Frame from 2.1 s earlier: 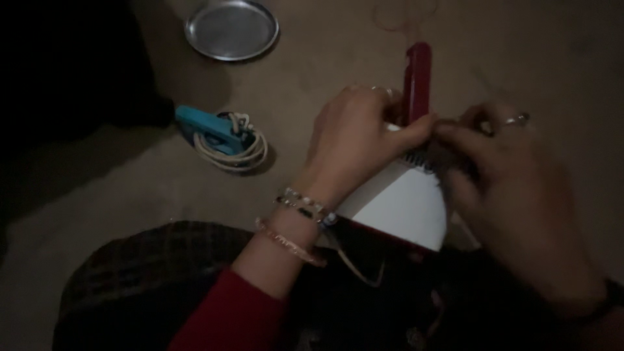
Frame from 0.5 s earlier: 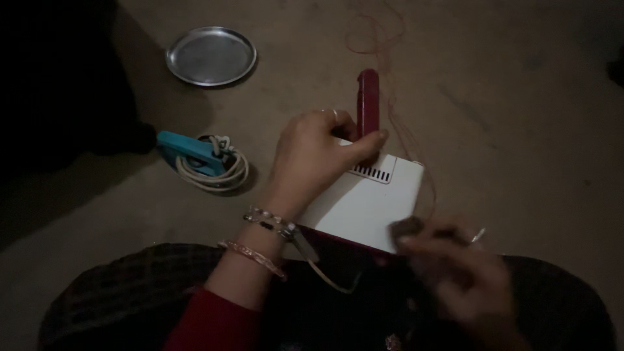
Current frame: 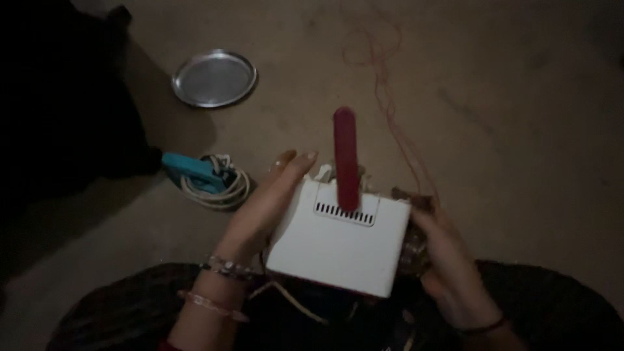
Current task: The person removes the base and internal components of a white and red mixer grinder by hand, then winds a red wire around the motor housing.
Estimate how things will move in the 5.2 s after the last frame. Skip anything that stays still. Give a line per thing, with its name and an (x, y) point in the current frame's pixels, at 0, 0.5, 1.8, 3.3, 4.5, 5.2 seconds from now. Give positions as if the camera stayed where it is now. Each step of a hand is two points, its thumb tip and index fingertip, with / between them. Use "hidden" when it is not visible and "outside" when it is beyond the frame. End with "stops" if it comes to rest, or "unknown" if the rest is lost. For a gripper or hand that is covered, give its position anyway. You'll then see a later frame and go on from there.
white and red mixer grinder base: (339, 229) (348, 186) (312, 203) stops
brown patterned cloth: (414, 239) (417, 198) (362, 191) (486, 67) (241, 257) (235, 228)
long red wire power cord: (380, 68) (380, 68) (380, 68) (394, 128) (162, 61) (187, 35)
left hand: (309, 155)/(292, 154) (306, 200)/(299, 143) (346, 209)/(347, 165) (374, 215)/(366, 165) (148, 106)/(168, 89) (187, 104)/(204, 95)
right hand: (407, 193)/(402, 189) (407, 189)/(409, 180) (387, 173)/(367, 158) (427, 131)/(427, 141) (257, 274)/(252, 241) (228, 248)/(227, 210)

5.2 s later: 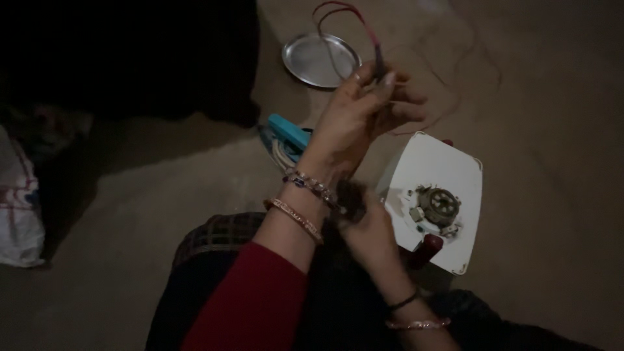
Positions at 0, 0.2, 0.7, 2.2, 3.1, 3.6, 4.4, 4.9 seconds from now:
brown patterned cloth: (348, 200) (362, 187) (363, 213) (352, 232) (453, 220) (487, 230) (508, 231) (583, 242)
long red wire power cord: (356, 15) (366, 13) (353, 33) (378, 27) (460, 101) (489, 118) (470, 196) (465, 155)
left hand: (388, 81)/(398, 78) (406, 90)/(421, 84) (394, 83)/(411, 86) (414, 112)/(406, 119) (445, 138)/(457, 133) (512, 217)/(515, 201) (466, 179)/(462, 163) (402, 108)/(393, 104)
right hand: (336, 214)/(345, 181) (347, 187)/(358, 159) (350, 211)/(361, 186) (346, 234)/(351, 209) (478, 186)/(451, 185) (507, 191)/(474, 185) (536, 200)/(512, 205) (616, 227)/(595, 218)

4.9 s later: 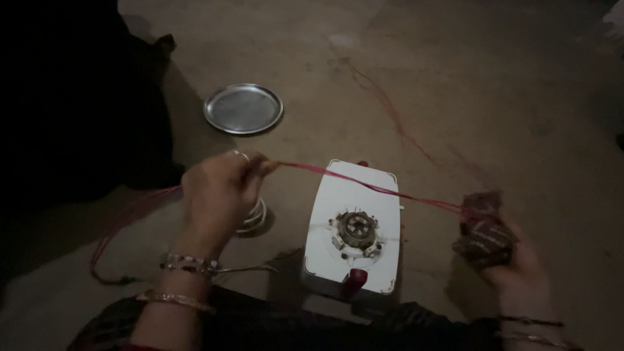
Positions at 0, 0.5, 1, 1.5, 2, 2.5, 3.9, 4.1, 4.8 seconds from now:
brown patterned cloth: (485, 232) (409, 234) (465, 224) (480, 233) (454, 243) (205, 158) (223, 185) stops
long red wire power cord: (361, 183) (375, 221) (359, 181) (355, 183) (343, 107) (372, 205) (236, 188) (225, 175) (334, 142)
left hand: (271, 166)/(264, 163) (373, 225)/(359, 224) (256, 156)/(252, 171) (253, 155)/(256, 168) (225, 153)/(218, 143) (336, 219)/(330, 219) (186, 123)/(177, 117) (202, 125)/(195, 122) (230, 171)/(221, 169)
right hand: (503, 212)/(490, 207) (431, 210)/(407, 212) (488, 204)/(469, 204) (495, 199)/(475, 203) (454, 216)/(445, 216) (190, 150)/(197, 135) (239, 245)/(228, 184) (239, 237)/(230, 175) (388, 199)/(401, 160)

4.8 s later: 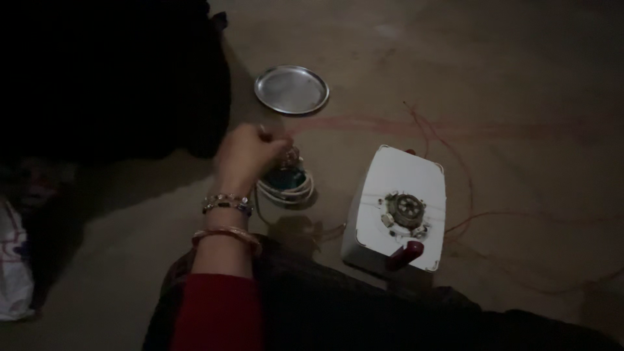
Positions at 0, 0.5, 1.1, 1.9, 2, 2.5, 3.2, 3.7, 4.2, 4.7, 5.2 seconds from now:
white and red mixer grinder base: (400, 210) (400, 210) (400, 210) (400, 210) (394, 201) (400, 209) (435, 123) (366, 123) (416, 174) (443, 158) (380, 119)
long red wire power cord: (390, 127) (434, 179) (481, 216) (476, 216) (470, 211) (473, 210) (487, 264) (461, 150) (447, 178) (412, 135) (339, 96)
left hand: (287, 143)/(279, 141) (423, 206)/(402, 192) (384, 206)/(371, 183) (371, 165)/(359, 158) (372, 161)/(357, 161) (375, 181)/(366, 190) (351, 128)/(380, 125) (354, 139)/(295, 143) (390, 163)/(347, 150) (378, 146)/(399, 153) (322, 127)/(348, 122)
right hand: (435, 188)/(452, 152) (446, 203)/(479, 148) (508, 242)/(506, 241) (479, 242)/(476, 259) (462, 240)/(455, 259) (450, 240)/(447, 258) (387, 229)/(389, 220) (394, 247)/(376, 230) (496, 155)/(509, 151) (458, 198)/(446, 205) (386, 228)/(371, 230)

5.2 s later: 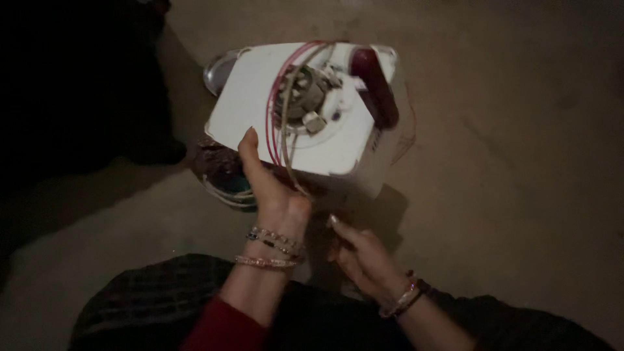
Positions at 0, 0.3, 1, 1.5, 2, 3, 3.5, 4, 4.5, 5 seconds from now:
white and red mixer grinder base: (307, 115) (293, 91) (284, 117) (360, 182) (341, 180) stops
long red wire power cord: (278, 88) (253, 77) (345, 136) (380, 192) (355, 170) (393, 131) (372, 170) (368, 169) (374, 159) (369, 159)
left hand: (250, 128)/(284, 117) (239, 129)/(276, 114) (289, 134)/(210, 137) (346, 168)/(297, 162) (319, 138)/(298, 136) (336, 150)/(339, 167) (351, 174)/(353, 168) (348, 170)/(348, 166) (347, 168)/(341, 162) (343, 169)/(334, 168)
right hand: (345, 224)/(330, 229) (330, 244)/(331, 229) (404, 261)/(390, 243) (426, 170)/(423, 171) (379, 166)/(377, 163) (559, 127)/(554, 107) (448, 180)/(447, 147) (399, 175)/(400, 183) (402, 161)/(402, 160) (399, 169)/(393, 176)

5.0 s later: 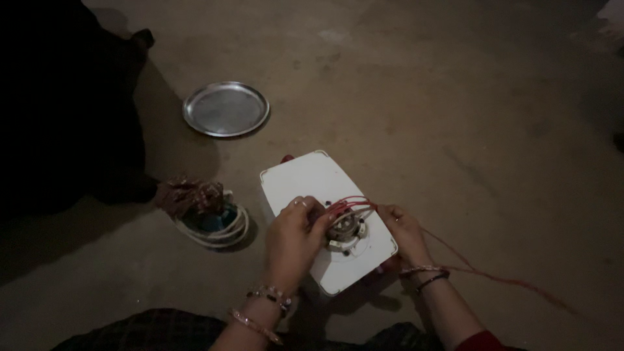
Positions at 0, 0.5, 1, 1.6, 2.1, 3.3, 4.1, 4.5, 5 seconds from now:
long red wire power cord: (353, 203) (353, 201) (353, 201) (353, 201) (352, 202) (357, 203) (355, 202) (337, 211) (336, 210)
left hand: (328, 217)/(319, 216) (330, 216)/(318, 216) (329, 216)/(320, 217) (329, 218)/(320, 219) (329, 217)/(319, 219) (334, 217)/(323, 219) (331, 219)/(322, 222) (284, 202)/(245, 196) (299, 207)/(299, 219)
right hand: (382, 210)/(377, 216) (383, 210)/(380, 213) (382, 209)/(379, 214) (382, 212)/(380, 216) (383, 207)/(382, 213) (386, 214)/(393, 227) (384, 215)/(380, 231) (386, 223)/(386, 219) (384, 224)/(376, 223)

